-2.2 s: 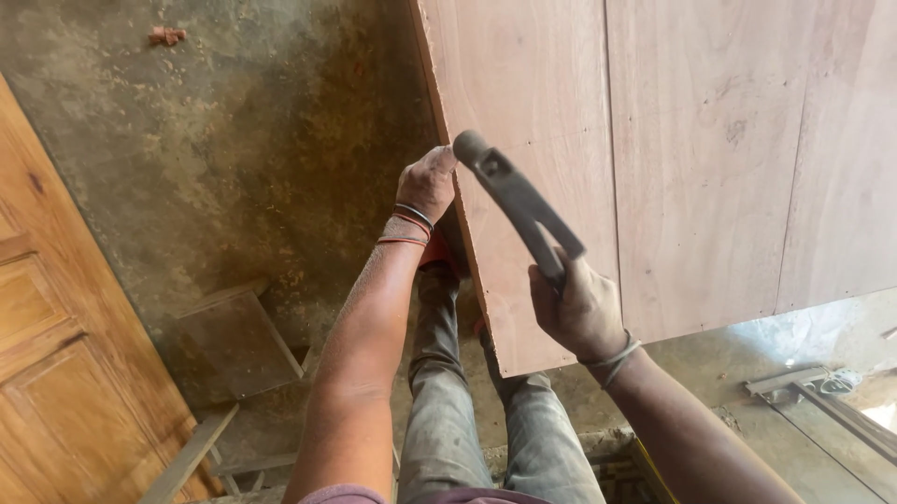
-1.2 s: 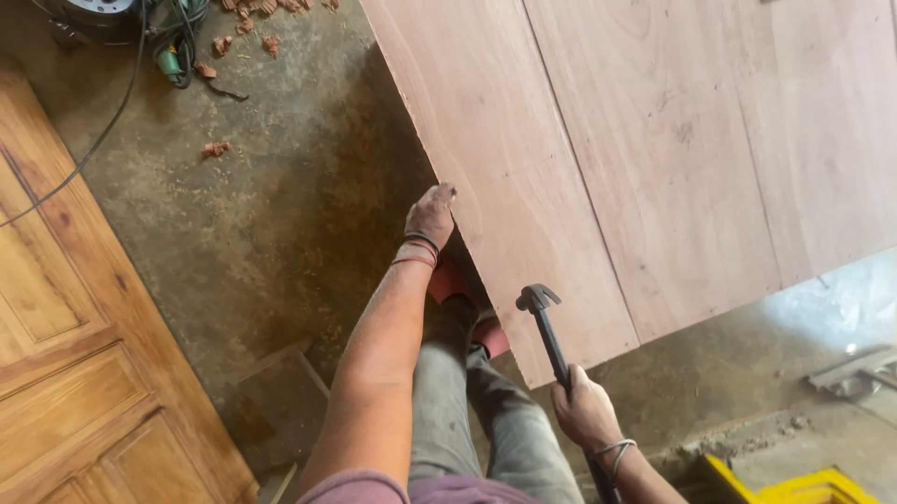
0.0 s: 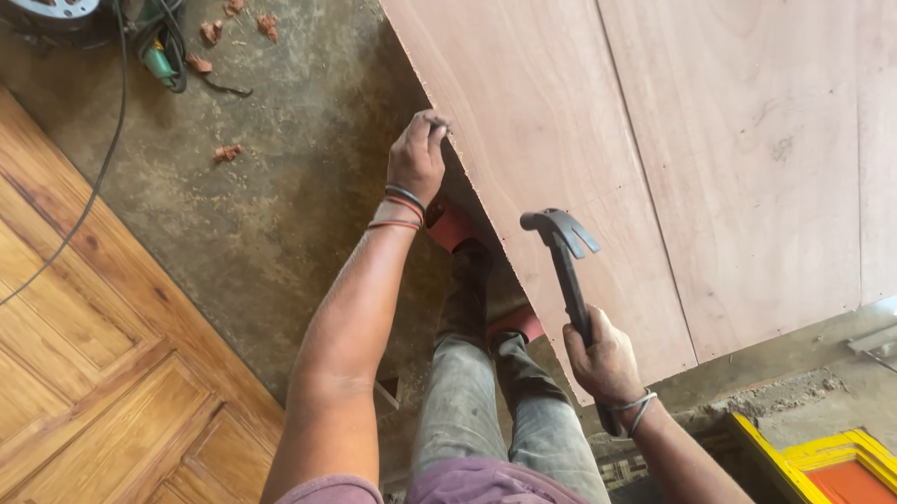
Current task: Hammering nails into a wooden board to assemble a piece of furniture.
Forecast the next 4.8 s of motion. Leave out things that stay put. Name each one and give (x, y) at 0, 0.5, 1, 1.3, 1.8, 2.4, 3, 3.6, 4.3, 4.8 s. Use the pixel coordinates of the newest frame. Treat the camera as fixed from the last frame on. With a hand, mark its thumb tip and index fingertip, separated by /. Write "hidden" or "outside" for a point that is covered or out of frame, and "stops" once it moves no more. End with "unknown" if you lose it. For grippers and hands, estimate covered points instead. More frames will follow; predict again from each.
claw hammer with black handle: (572, 294) (565, 257) (543, 212) (567, 241) (537, 204) (553, 210) (512, 215) (546, 302) (496, 77) (474, 64)
small bunch of metal nails: (440, 126) (445, 124) (449, 128) (451, 134) (449, 133) (450, 130) (435, 116) (419, 101) outside outside
left hand: (438, 126)/(441, 120) (442, 127)/(442, 117) (442, 135)/(448, 120) (441, 137)/(451, 125) (444, 138)/(450, 127) (446, 137)/(450, 126) (442, 142)/(452, 129) (419, 100)/(419, 95) outside outside
right hand: (568, 327)/(574, 312) (562, 293)/(568, 276) (546, 258)/(553, 232) (545, 272)/(557, 243) (535, 243)/(548, 224) (550, 252)/(563, 238) (520, 252)/(535, 242) (537, 334)/(545, 325) (486, 129)/(500, 116) (464, 114)/(482, 98)

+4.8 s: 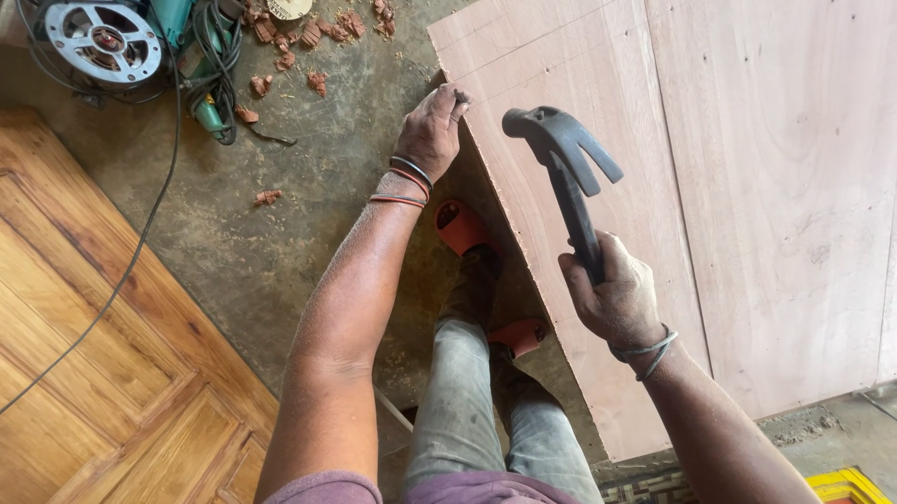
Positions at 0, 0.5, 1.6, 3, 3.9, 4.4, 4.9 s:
claw hammer with black handle: (575, 213) (572, 201) (541, 174) (600, 394) (584, 436) (630, 431) (641, 404)
small bunch of metal nails: (461, 97) (463, 99) hidden (510, 121) (649, 310) (646, 312) hidden
left hand: (461, 101)/(461, 94) (462, 103)/(462, 95) (460, 110)/(467, 103) (515, 128)/(517, 124) (640, 311)/(648, 313) (637, 309)/(646, 314) (629, 304)/(643, 312)
right hand: (564, 259)/(579, 243) (562, 247)/(578, 230) (550, 224)/(566, 216) (591, 433)/(596, 421) (563, 450)/(568, 447) (609, 442)/(616, 437) (620, 426)/(627, 424)

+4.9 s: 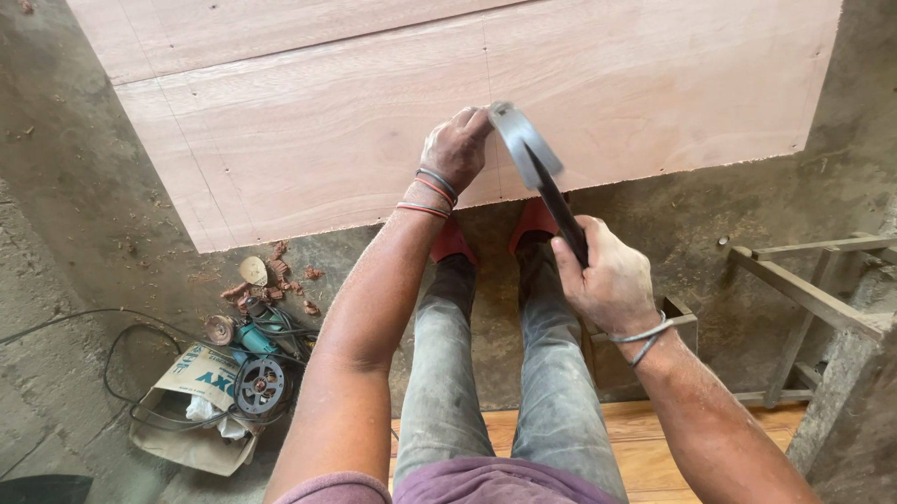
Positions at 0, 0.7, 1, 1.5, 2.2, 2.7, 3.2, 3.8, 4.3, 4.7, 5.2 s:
claw hammer with black handle: (552, 196) (544, 187) (557, 226) (636, 276) outside (893, 231) outside outside outside outside outside
small bunch of metal nails: hidden hidden hidden (492, 115) (843, 38) (853, 37) (850, 40) (846, 44) (844, 48) (843, 51) hidden
left hand: (483, 127)/(496, 113) (478, 127)/(489, 118) (476, 136)/(485, 125) (490, 117)/(500, 110) (835, 46)/(852, 39) (846, 42)/(864, 31) (841, 47)/(861, 37) (837, 51)/(860, 40) (815, 62)/(846, 43) (823, 59)/(851, 48) (829, 60)/(852, 49)
right hand: (557, 240)/(575, 222) (554, 234)/(571, 222) (559, 261)/(580, 240) (634, 308)/(644, 295) (888, 275)/(893, 272) (878, 253)/(881, 251) (893, 246)/outside outside outside outside outside

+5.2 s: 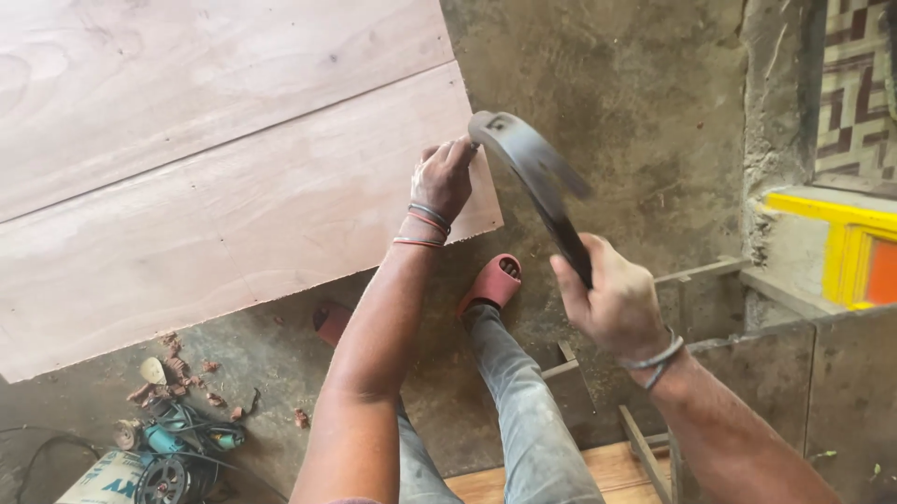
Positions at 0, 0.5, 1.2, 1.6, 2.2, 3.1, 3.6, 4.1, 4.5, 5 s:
claw hammer with black handle: (552, 213) (533, 206) (628, 238) (597, 189) (566, 142) (526, 112) (515, 121) (584, 151) (568, 210) (558, 157)
small bunch of metal nails: hidden hidden (423, 93) (436, 60) (434, 63) hidden hidden (405, 61) (428, 63) (440, 65)
left hand: (466, 150)/(475, 141) (462, 155)/(471, 149) (431, 96)/(433, 86) (439, 62)/(443, 51) (439, 66)/(443, 55) (443, 77)/(452, 65) (442, 82)/(452, 64) (413, 64)/(416, 59) (431, 66)/(433, 55) (436, 71)/(443, 61)
right hand: (559, 257)/(573, 241) (541, 245)/(557, 235) (613, 274)/(624, 264) (586, 230)/(599, 223) (558, 191)/(574, 178) (531, 156)/(548, 147) (526, 160)/(544, 153) (560, 189)/(572, 182) (552, 243)/(565, 236) (541, 193)/(559, 191)

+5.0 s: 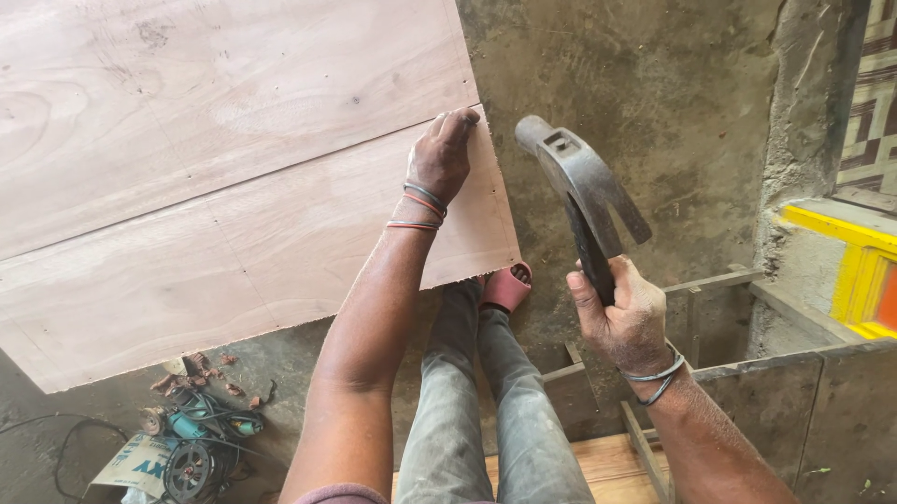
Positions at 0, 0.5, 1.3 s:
claw hammer with black handle: (589, 238) (540, 205) (612, 326)
small bunch of metal nails: (469, 120) (478, 180) (489, 262)
left hand: (464, 125)/(472, 117) (466, 134)/(474, 122) (497, 264)/(501, 257)
right hand: (571, 275)/(587, 269) (542, 248)/(559, 231) (601, 355)/(611, 346)

